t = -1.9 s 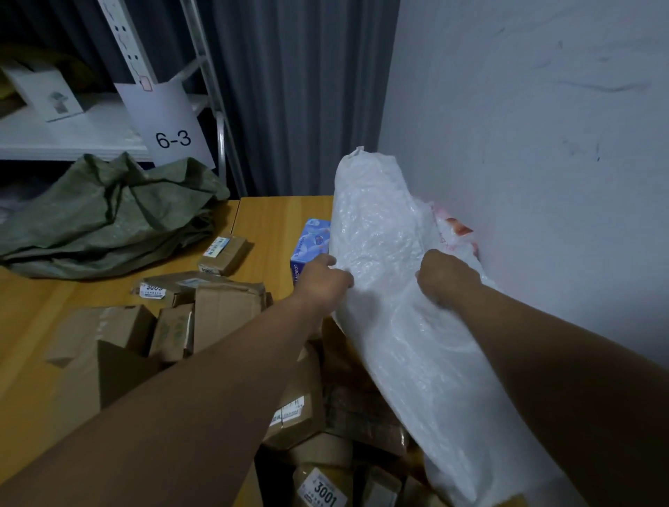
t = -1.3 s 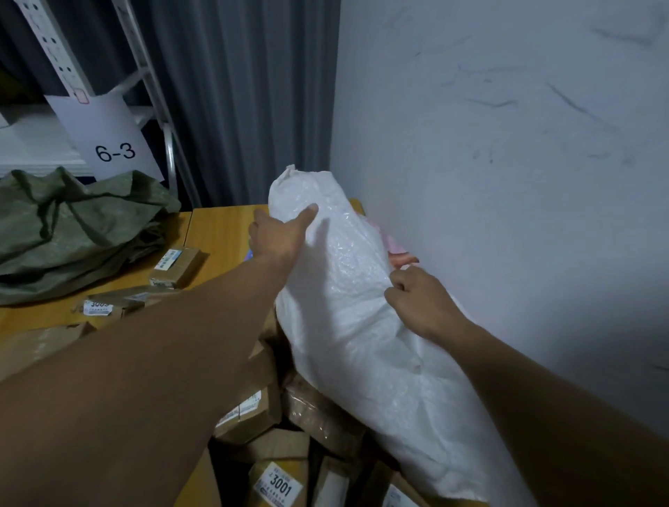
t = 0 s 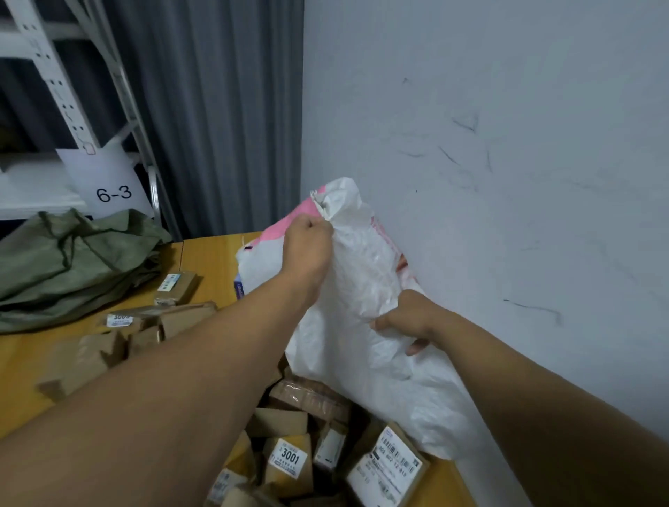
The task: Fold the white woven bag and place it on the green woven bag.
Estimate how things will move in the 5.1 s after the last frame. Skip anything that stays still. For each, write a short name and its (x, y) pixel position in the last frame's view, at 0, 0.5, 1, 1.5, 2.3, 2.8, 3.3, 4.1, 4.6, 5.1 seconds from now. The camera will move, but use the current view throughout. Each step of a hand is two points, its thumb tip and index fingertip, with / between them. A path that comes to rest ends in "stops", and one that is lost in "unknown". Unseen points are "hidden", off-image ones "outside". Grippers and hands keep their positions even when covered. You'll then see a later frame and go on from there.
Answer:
white woven bag: (350, 314) (351, 383) (381, 354) (390, 358) (385, 309) (363, 289) (343, 297) (275, 258) (254, 285) (185, 220)
left hand: (327, 231)/(335, 228) (375, 315)/(382, 319) (301, 290)/(265, 292) (298, 302)/(286, 300) (275, 214)/(272, 202) (203, 157)/(197, 162) (219, 156)/(204, 156) (126, 105)/(104, 46) (51, 69)/(30, 65) unknown
right hand: (368, 326)/(388, 317) (341, 334)/(358, 287) (472, 333)/(482, 335) (475, 357)/(473, 364) (488, 252)/(477, 261) (485, 197)/(493, 216) (486, 178)/(503, 199) (414, 77)/(445, 106) (333, 115)/(381, 87) outside

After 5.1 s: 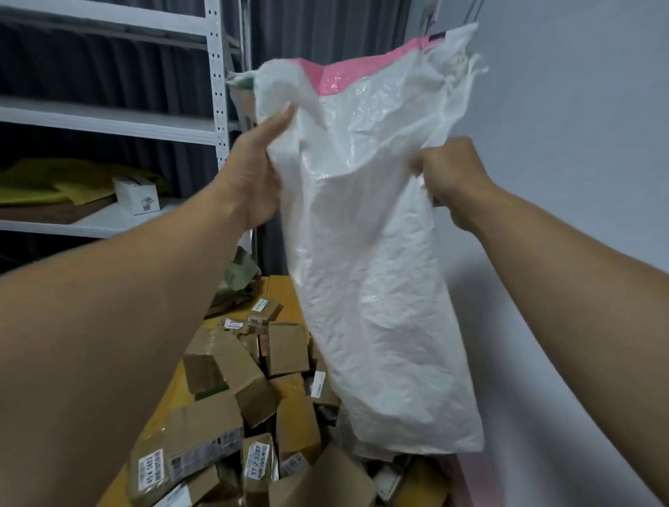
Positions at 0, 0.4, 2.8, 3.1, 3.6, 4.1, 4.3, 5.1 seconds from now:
white woven bag: (371, 251) (353, 243) (304, 284) (315, 278) (319, 317) (328, 327) (321, 323) (313, 295)
left hand: (300, 114)/(314, 125) (235, 179)/(268, 203) (175, 193)/(178, 207) (154, 211)/(153, 216) (235, 247)/(247, 256) (223, 241)/(185, 199) (228, 269)/(229, 220) (207, 228)/(173, 216)
right hand: (418, 171)/(405, 165) (411, 146)/(406, 138) (328, 244)/(331, 237) (367, 217)/(370, 211) (367, 211)/(370, 212) (380, 231)/(399, 204) (388, 271)/(381, 223) (388, 226)/(400, 226)

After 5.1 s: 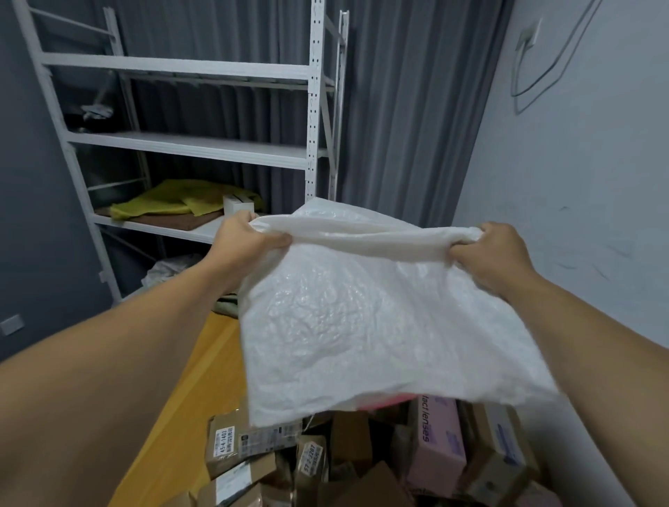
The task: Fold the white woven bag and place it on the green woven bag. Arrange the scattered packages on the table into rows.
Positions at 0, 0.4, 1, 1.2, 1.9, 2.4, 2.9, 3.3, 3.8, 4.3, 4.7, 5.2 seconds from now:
white woven bag: (376, 308) (365, 302) (299, 257) (281, 252) (262, 207) (280, 200) (270, 242) stops
left hand: (293, 238)/(269, 226) (269, 295)/(259, 237) (187, 224)/(168, 219) (170, 226)/(160, 223) (193, 217)/(193, 225) (227, 217)/(212, 205) (242, 265)/(231, 251) (241, 261)/(233, 245) (239, 244)/(230, 226) (246, 254)/(235, 230) (241, 307)/(226, 279) (206, 342)/(191, 313)
right hand: (457, 249)/(469, 250) (445, 227)/(455, 221) (351, 201)/(351, 207) (311, 204)/(300, 196) (284, 220)/(290, 213) (299, 227)/(306, 218) (298, 271)/(305, 266) (292, 270)/(298, 266) (276, 247)/(285, 246) (291, 268)/(298, 266) (297, 310)/(306, 306) (272, 344)/(280, 340)

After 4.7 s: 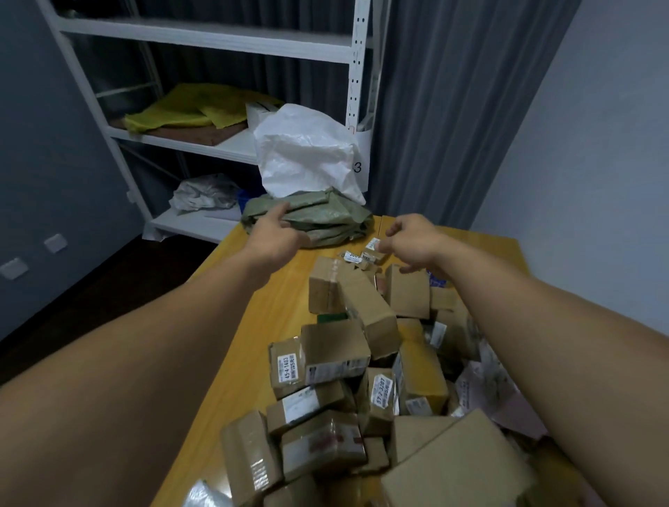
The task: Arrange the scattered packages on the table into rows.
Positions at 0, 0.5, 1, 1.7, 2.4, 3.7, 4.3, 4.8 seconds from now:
flat brown box with split label: (368, 310) (368, 310) (368, 310) (368, 310) (368, 310) (340, 302) (370, 312) (442, 314)
white plastic mailer: (207, 497) (207, 497) (207, 497) outside (227, 443) (196, 413) stops
taped brown box with large white label: hidden outside outside outside (286, 457) (276, 428) (271, 403) (265, 403)
small brown box with two white labels: (378, 397) (378, 397) (378, 397) (378, 397) (378, 397) (378, 397) (378, 397) (301, 464)
left hand: (310, 240)/(286, 204) (273, 280)/(248, 245) (213, 343)/(201, 312) outside (261, 414)/(249, 412) (277, 436)/(273, 373) (252, 399)/(253, 370) (305, 437)/(301, 396)
right hand: (377, 244)/(385, 239) (349, 284)/(356, 279) (267, 365)/(276, 363) outside (268, 448)/(302, 451) (317, 325)/(352, 317) (329, 340)/(371, 337) (404, 333)/(453, 340)

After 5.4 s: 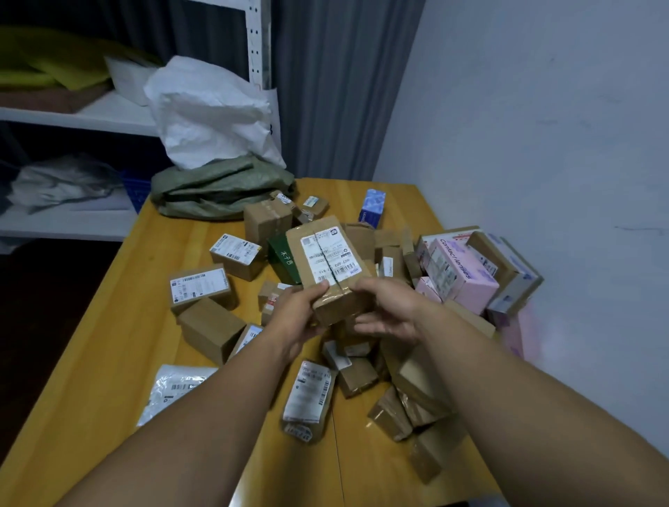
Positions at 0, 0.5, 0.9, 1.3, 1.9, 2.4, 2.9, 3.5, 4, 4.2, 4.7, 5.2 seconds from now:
flat brown box with split label: (329, 263) (271, 269) (194, 330) (15, 438) outside outside hidden hidden hidden hidden hidden outside
pink contact lens box: (458, 274) (458, 274) (458, 274) (458, 274) (458, 274) (458, 274) (458, 274) (457, 268) (461, 267) (458, 270) (439, 252) (329, 285)
brown box marked 7936: (439, 361) (439, 361) (439, 361) (439, 361) (439, 361) (439, 361) (439, 361) (439, 361) (448, 366) (441, 365) (388, 302) (269, 297)
left hand: (329, 282)/(327, 286) (288, 294)/(286, 298) (136, 335)/(109, 336) outside outside outside (180, 318)/(165, 307) (441, 272)/(429, 270) (499, 344)/(449, 280) (486, 334)/(438, 277) (365, 263)/(380, 265) (221, 285)/(247, 280)
right hand: (350, 287)/(351, 288) (282, 293)/(289, 294) (226, 311)/(235, 310) (81, 390)/(99, 384) outside (29, 491)/(36, 485) (228, 317)/(236, 313) (465, 266)/(478, 261) (457, 276)/(483, 265) (462, 270)/(485, 263) (471, 247)/(455, 258) (358, 293)/(337, 294)

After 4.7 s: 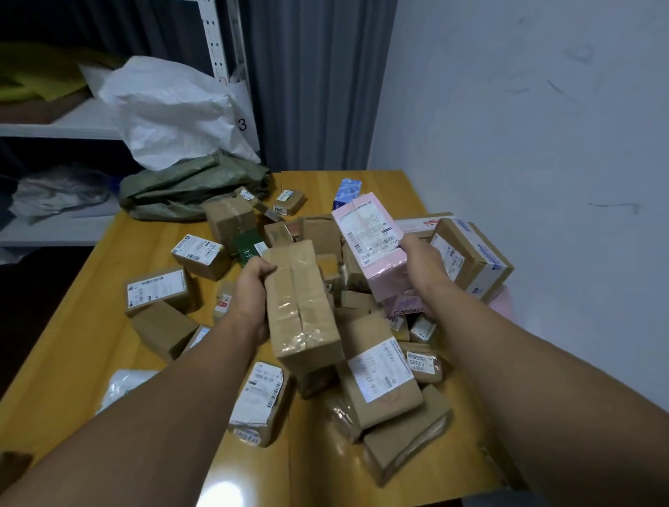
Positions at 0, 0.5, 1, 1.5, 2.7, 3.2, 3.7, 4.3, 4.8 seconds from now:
pink contact lens box: (373, 246) (223, 295) (120, 351) (77, 399) (32, 488) outside outside outside outside
brown box marked 7936: (301, 305) (235, 288) (183, 332) (141, 377) (73, 426) (24, 441) (18, 446) (140, 363) (197, 433)
left hand: (269, 265)/(292, 266) (107, 297)/(137, 291) (17, 345)/(59, 346) outside/(17, 414) outside outside outside outside outside
right hand: (397, 240)/(384, 252) (259, 299)/(241, 300) (140, 358)/(148, 354) (81, 407)/(113, 406) (27, 500)/(111, 422) outside/(69, 448) outside/(48, 479) outside (46, 462)/(78, 439)

